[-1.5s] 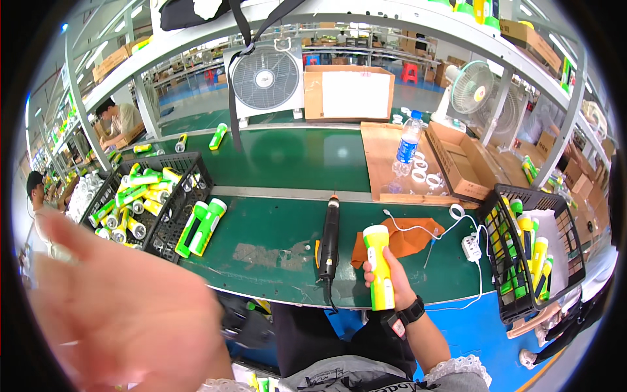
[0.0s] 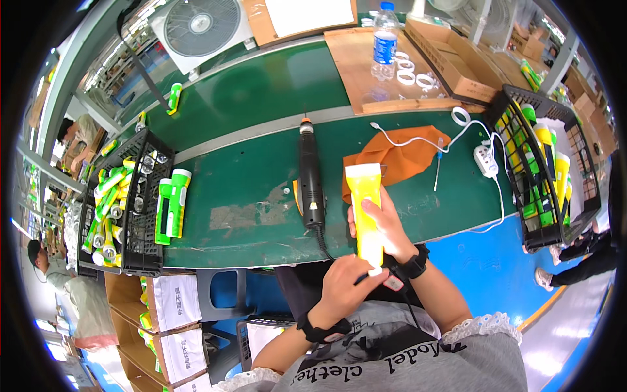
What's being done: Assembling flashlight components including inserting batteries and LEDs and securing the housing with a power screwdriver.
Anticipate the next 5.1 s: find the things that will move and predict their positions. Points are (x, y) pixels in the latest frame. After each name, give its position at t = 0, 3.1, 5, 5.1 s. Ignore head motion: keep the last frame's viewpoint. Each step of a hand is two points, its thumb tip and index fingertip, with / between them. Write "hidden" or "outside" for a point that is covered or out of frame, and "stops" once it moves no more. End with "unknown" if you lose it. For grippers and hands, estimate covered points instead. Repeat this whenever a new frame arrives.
yellow and green flashlight: hidden (275, 203) (336, 149) (332, 149)
left hand: (379, 277)/(383, 275) (179, 225)/(187, 194) (327, 126)/(343, 136) (323, 126)/(337, 134)
right hand: (362, 202)/(355, 187) (314, 242)/(296, 200) (344, 177)/(342, 162) (341, 177)/(338, 163)

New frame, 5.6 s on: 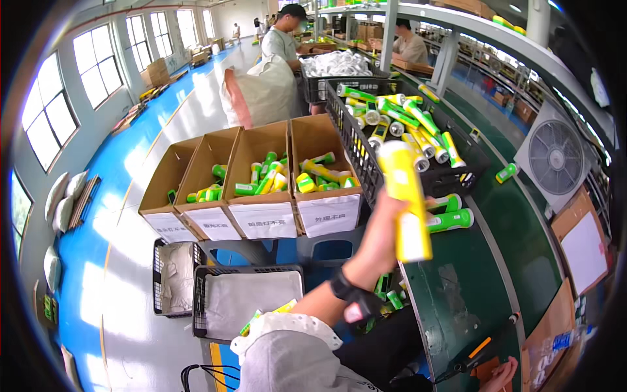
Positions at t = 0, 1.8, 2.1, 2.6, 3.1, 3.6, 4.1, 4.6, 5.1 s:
yellow and green flashlight: hidden (514, 331) (520, 350) (510, 341) (506, 347) (506, 346) (506, 348) (505, 347) (516, 340)
left hand: (405, 198)/(418, 192) (496, 323)/(524, 314) (526, 335)/(530, 324) (520, 329)/(517, 335) (519, 341)/(513, 343) (521, 331)/(514, 341) (519, 338)/(513, 343) (522, 336)/(516, 343) (533, 328)/(532, 324)
right hand: (511, 363)/(509, 358) (507, 364)/(516, 350) (499, 366)/(514, 359) (482, 361)/(505, 352) (489, 362)/(501, 355) (489, 362)/(501, 354) (489, 363)/(501, 355) (487, 366)/(500, 356) (510, 370)/(521, 359)

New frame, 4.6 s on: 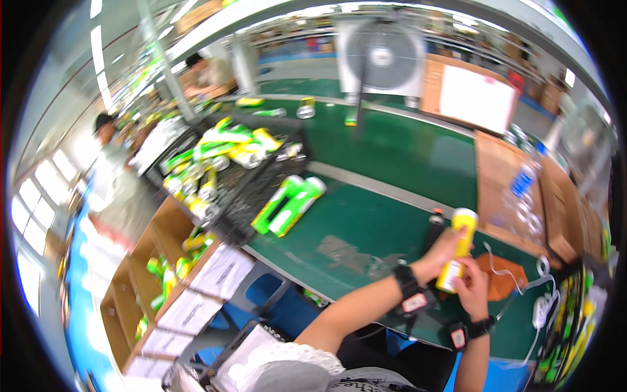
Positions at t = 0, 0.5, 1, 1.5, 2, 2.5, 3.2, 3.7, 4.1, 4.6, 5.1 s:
yellow and green flashlight: (457, 250) (459, 239) (150, 276) hidden hidden hidden hidden hidden hidden hidden hidden
green and yellow flashlight: hidden hidden hidden hidden hidden (209, 144) (457, 248) (456, 251) (454, 251) (456, 241) (456, 249)
left hand: (466, 227)/(468, 234) (465, 218)/(463, 212) (155, 271)/(144, 273) (141, 269)/(132, 266) (223, 182)/(220, 169) (213, 156)/(207, 149) (466, 221)/(468, 226) (462, 228)/(464, 236) (463, 225)/(462, 227) (463, 229)/(461, 217) (462, 230)/(464, 231)
right hand: (455, 280)/(459, 261) (485, 262)/(488, 243) (482, 253)/(478, 245) (484, 256)/(481, 249) (480, 259)/(475, 257) (475, 260)/(472, 261) (456, 270)/(464, 244) (450, 277)/(457, 261) (469, 296)/(456, 302) (450, 287)/(473, 249) (483, 255)/(488, 254)

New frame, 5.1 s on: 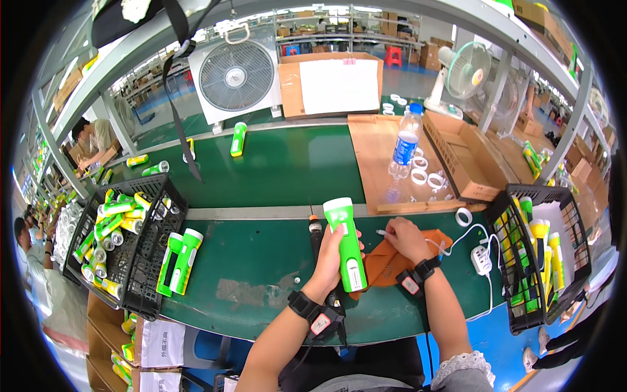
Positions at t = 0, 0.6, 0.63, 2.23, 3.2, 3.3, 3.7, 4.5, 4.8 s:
green and yellow flashlight: (346, 245) (363, 245) (363, 245) (346, 220) (512, 251) (521, 253) (548, 257) hidden hidden
green and yellow flashlight: hidden hidden hidden hidden (123, 207) (150, 201) (186, 209) (363, 235) (348, 242)
left hand: (342, 225)/(348, 223) (366, 246)/(353, 217) (369, 248)/(354, 218) (334, 223)/(337, 212) (151, 207)/(147, 201) (162, 201)/(156, 195) (138, 203)/(134, 202) (347, 213)/(364, 211) (350, 223)/(355, 227)
right hand: (387, 234)/(392, 231) (376, 237)/(375, 230) (377, 237)/(376, 229) (364, 256)/(378, 246) unknown

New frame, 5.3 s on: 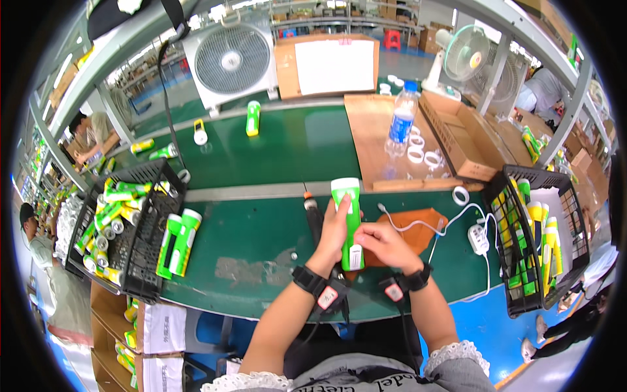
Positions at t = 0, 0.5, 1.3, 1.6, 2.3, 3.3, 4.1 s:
green and yellow flashlight: (349, 223) (334, 221) (357, 221) (360, 222) (358, 222) (338, 203) (348, 200)
left hand: (344, 196)/(352, 202) (330, 197)/(334, 191) (369, 221)/(347, 191) (370, 230)/(349, 192) (369, 232)/(351, 194) (334, 198)/(342, 193) (347, 204)/(345, 194)
right hand: (359, 242)/(358, 250) (352, 262)/(360, 234) (377, 211)/(372, 198) (382, 215)/(376, 207) (383, 213)/(376, 207) (385, 206)/(389, 202) (361, 228)/(377, 216)

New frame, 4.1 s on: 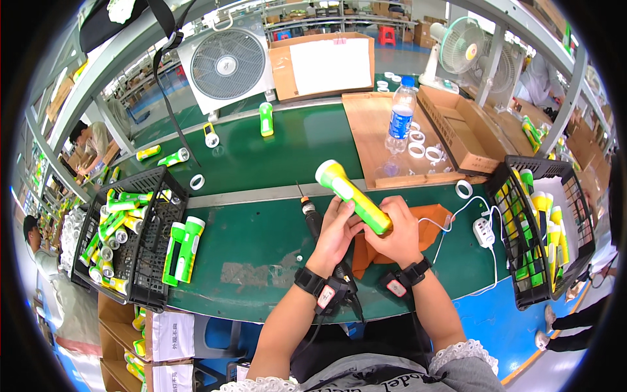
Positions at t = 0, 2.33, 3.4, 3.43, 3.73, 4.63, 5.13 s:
green and yellow flashlight: (266, 119) (290, 117) (360, 220) (361, 219) (352, 221) (362, 212) (374, 215)
left hand: (352, 202)/(351, 191) (384, 237)/(387, 243) (354, 200)/(363, 210) (352, 198)/(362, 209) (342, 190)/(357, 200) (359, 206)/(358, 200) (376, 227)/(360, 193)
right hand: (368, 226)/(383, 212) (337, 139)/(327, 127) (359, 247)/(357, 242) (359, 247)/(355, 245) (377, 258)/(378, 230) (390, 204)/(394, 199) (394, 208)/(390, 204)

